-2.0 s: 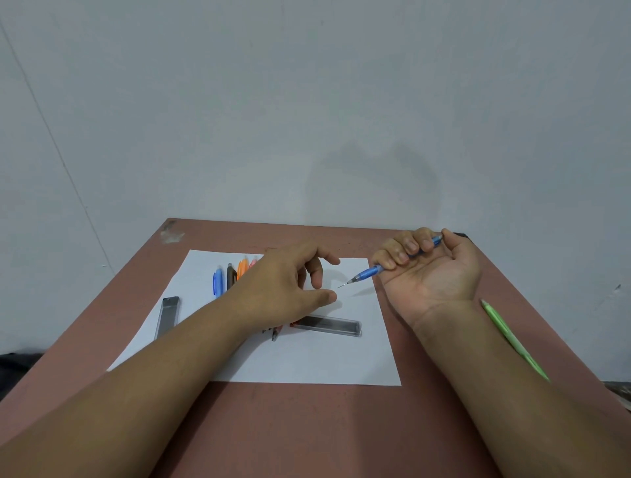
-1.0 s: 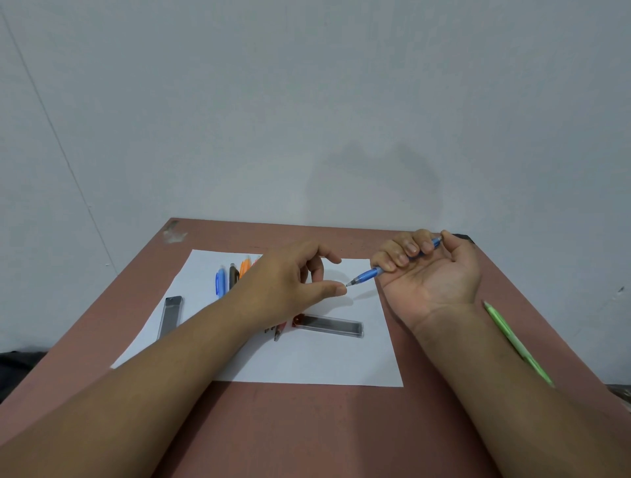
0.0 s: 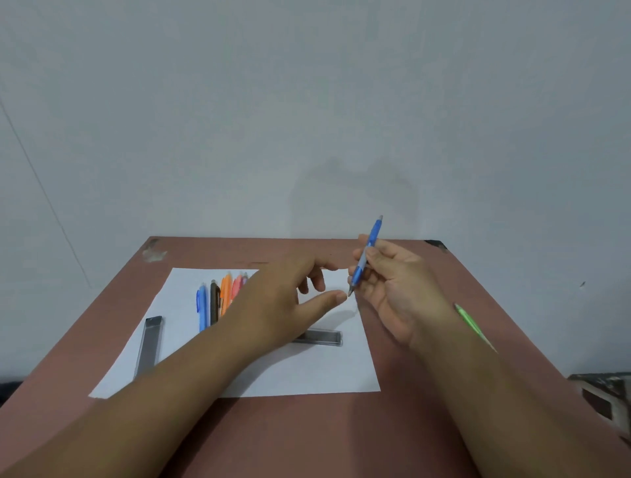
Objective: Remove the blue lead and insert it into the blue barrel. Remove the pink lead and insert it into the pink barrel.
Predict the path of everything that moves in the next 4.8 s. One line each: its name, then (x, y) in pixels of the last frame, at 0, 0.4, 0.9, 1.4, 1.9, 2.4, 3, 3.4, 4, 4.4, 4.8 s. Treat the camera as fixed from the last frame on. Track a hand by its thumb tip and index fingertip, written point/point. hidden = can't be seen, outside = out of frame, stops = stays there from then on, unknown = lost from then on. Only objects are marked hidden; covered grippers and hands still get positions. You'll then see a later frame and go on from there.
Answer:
blue mechanical pencil: (365, 255) (477, 285) (499, 337) (486, 339) (470, 342) stops
pink mechanical pencil: (260, 344) (260, 344) (260, 344) (260, 344) (260, 344) (276, 309) (269, 252) (263, 263) (262, 271) stops
small clear pencil cap: hidden hidden hidden hidden hidden hidden (309, 246) (310, 248) (315, 287) (313, 287) hidden
tiny white pencil eraser: hidden hidden hidden hidden hidden hidden hidden (302, 255) (298, 268) stops
left hand: (341, 294)/(337, 270) (439, 352)/(431, 302) (505, 384)/(491, 326) (403, 357)/(397, 306) (231, 294)/(239, 288) (227, 283)/(235, 285) (253, 249)/(272, 251) (253, 263)/(262, 259) (253, 269)/(264, 258) (255, 271)/(264, 261) (257, 269)/(269, 257)
right hand: (366, 248)/(356, 240) (476, 276)/(455, 259) (496, 331)/(479, 329) (457, 315)/(455, 324) (295, 298)/(274, 285) (295, 291)/(286, 288) (305, 244)/(296, 242) (316, 246)/(312, 246) (321, 283)/(302, 263) (318, 285)/(303, 264) (306, 267)/(302, 272)

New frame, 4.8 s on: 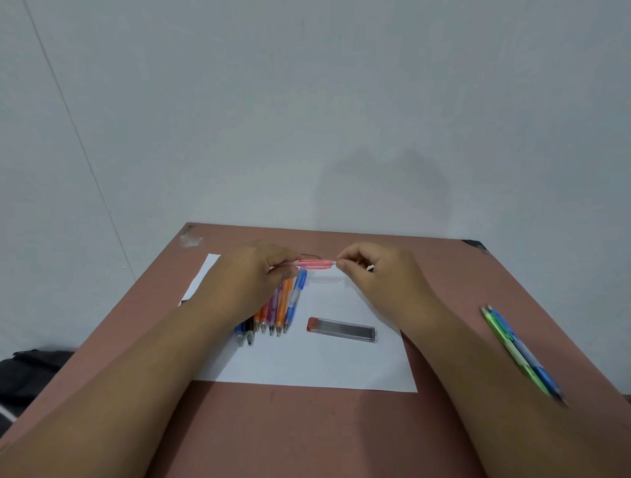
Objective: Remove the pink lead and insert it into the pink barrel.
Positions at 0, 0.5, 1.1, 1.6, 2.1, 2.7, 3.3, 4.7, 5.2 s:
pink mechanical pencil: (300, 264) (298, 263) (307, 267) (347, 261) (347, 271) stops
clear lead case with red lid: (342, 329) (342, 329) (342, 329) (342, 329) (342, 329) (338, 327) (334, 287) (345, 261) (345, 260)
tiny white pencil eraser: (336, 262) (344, 293) stops
left hand: (293, 260)/(304, 248) (290, 261)/(300, 250) (298, 267)/(313, 252) (298, 259)/(296, 251) (297, 262)/(300, 254) (295, 258)/(299, 255) (307, 256)/(320, 252) (296, 226)/(328, 261) (288, 218)/(335, 263)
right hand: (342, 261)/(338, 265) (349, 285)/(347, 295) (333, 273)/(329, 256) (379, 259)/(369, 260) (376, 270)/(370, 269) (331, 334)/(334, 320) (323, 284)/(329, 276) (369, 259)/(340, 245) (371, 251)/(338, 240)

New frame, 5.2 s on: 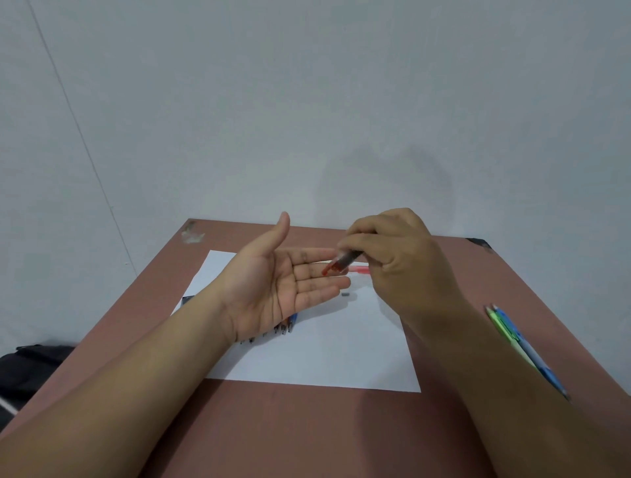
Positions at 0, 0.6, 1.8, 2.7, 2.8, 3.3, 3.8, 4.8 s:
clear lead case with red lid: (348, 257) (351, 252) (354, 251) (339, 249) (343, 252) (344, 252) (350, 276) (370, 270)
thin pencil lead: hidden hidden hidden hidden hidden (310, 287) (309, 288) (329, 262)
left hand: (290, 214)/(338, 260) (282, 208)/(338, 259) (280, 208)/(338, 259) (278, 207)/(341, 260) (279, 207)/(340, 259) (280, 207)/(341, 261) (267, 208)/(325, 249) (313, 249)/(313, 256)
right hand: (375, 249)/(341, 237) (371, 248)/(340, 220) (370, 244)/(343, 194) (376, 244)/(307, 228) (380, 245)/(324, 238) (378, 249)/(333, 241) (352, 276)/(327, 262) (368, 278)/(354, 253)

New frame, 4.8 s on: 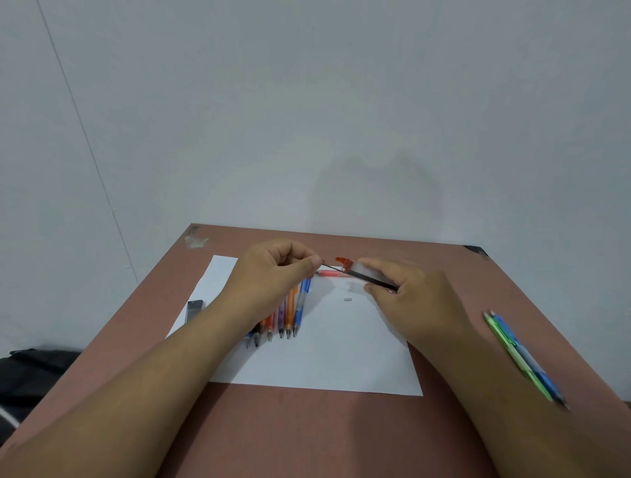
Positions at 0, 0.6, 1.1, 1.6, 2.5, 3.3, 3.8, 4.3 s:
clear lead case with red lid: (371, 276) (372, 275) (372, 274) (372, 273) (374, 273) (373, 272) (361, 265) (369, 266)
thin pencil lead: (333, 268) (329, 264) (332, 263) (331, 259) (330, 258) (333, 273) (331, 264) (327, 253)
left hand: (318, 255)/(318, 262) (306, 247)/(311, 252) (313, 251)/(318, 259) (310, 245)/(316, 252) (305, 243)/(311, 251) (306, 242)/(315, 253) (306, 240)/(312, 252) (295, 233)/(304, 244)
right hand: (371, 284)/(357, 259) (370, 284)/(358, 259) (369, 283)/(357, 258) (367, 283)/(357, 261) (370, 283)/(360, 257) (366, 281)/(360, 258) (348, 280)/(354, 258) (349, 281)/(371, 230)

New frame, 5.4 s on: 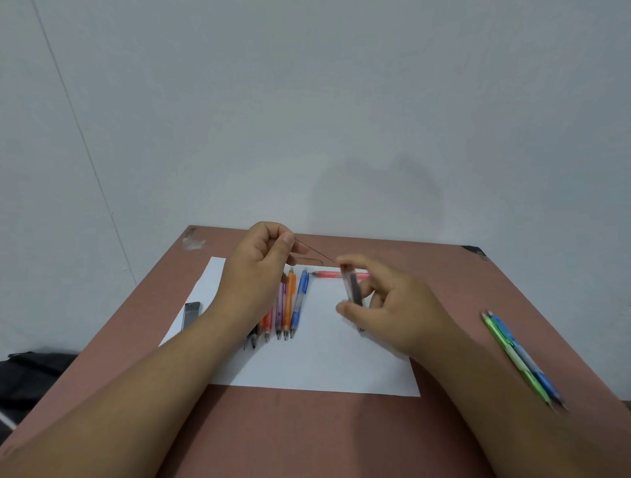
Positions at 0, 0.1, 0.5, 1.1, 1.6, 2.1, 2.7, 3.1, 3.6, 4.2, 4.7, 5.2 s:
pink mechanical pencil: (345, 276) (345, 276) (345, 276) (345, 276) (345, 276) (346, 273) (331, 241) (340, 244) (344, 245) (345, 247) stops
clear lead case with red lid: (353, 293) (345, 309) (346, 336) stops
thin pencil lead: (315, 251) (310, 246) (322, 262) (358, 259) (398, 245) (403, 244) (389, 239) (370, 245) (369, 247) (368, 248) (371, 249) hidden
left hand: (282, 232)/(293, 241) (278, 229)/(288, 237) (299, 243)/(307, 254) (326, 254)/(334, 246) (337, 266)/(341, 266) (333, 266)/(334, 268) (331, 243)/(331, 237) (343, 247)/(340, 240) (346, 251)/(344, 243) (347, 252)/(344, 244) (349, 254)/(346, 247) (354, 253)/(348, 249)
right hand: (338, 303)/(335, 258) (335, 316)/(317, 272) (343, 289)/(339, 278) (365, 269)/(361, 272) (402, 250)/(396, 251) (407, 247)/(402, 249) (403, 245)/(400, 240) (391, 252)/(390, 243) (388, 253)/(386, 242) (389, 253)/(385, 243) (387, 253)/(385, 243) (384, 249)/(381, 236)

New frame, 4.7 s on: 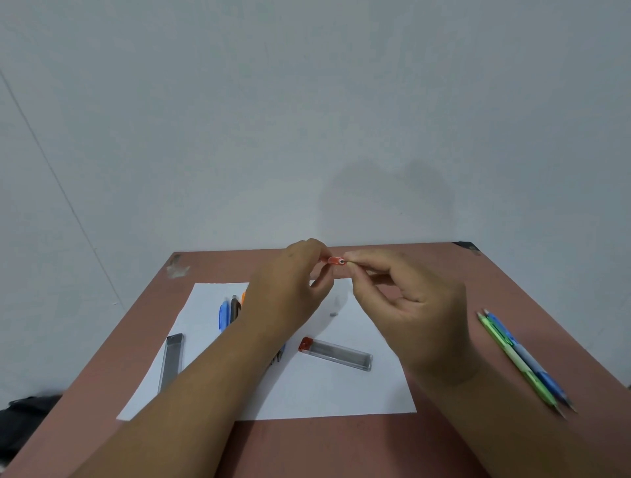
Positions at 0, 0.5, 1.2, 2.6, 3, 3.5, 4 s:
pink mechanical pencil: (330, 261) (330, 262) (314, 243) (323, 251) (329, 259) (330, 259) (324, 255)
left hand: (331, 266)/(327, 260) (335, 266)/(329, 261) (315, 254)/(315, 245) (309, 255)/(322, 252) (312, 259)/(334, 252) (312, 263)/(334, 255) (323, 263)/(326, 257)
right hand: (363, 264)/(360, 253) (361, 260)/(356, 247) (339, 306)/(330, 305) (351, 277)/(343, 274) (369, 248)/(369, 238) (374, 248)/(370, 240) (349, 287)/(344, 286)

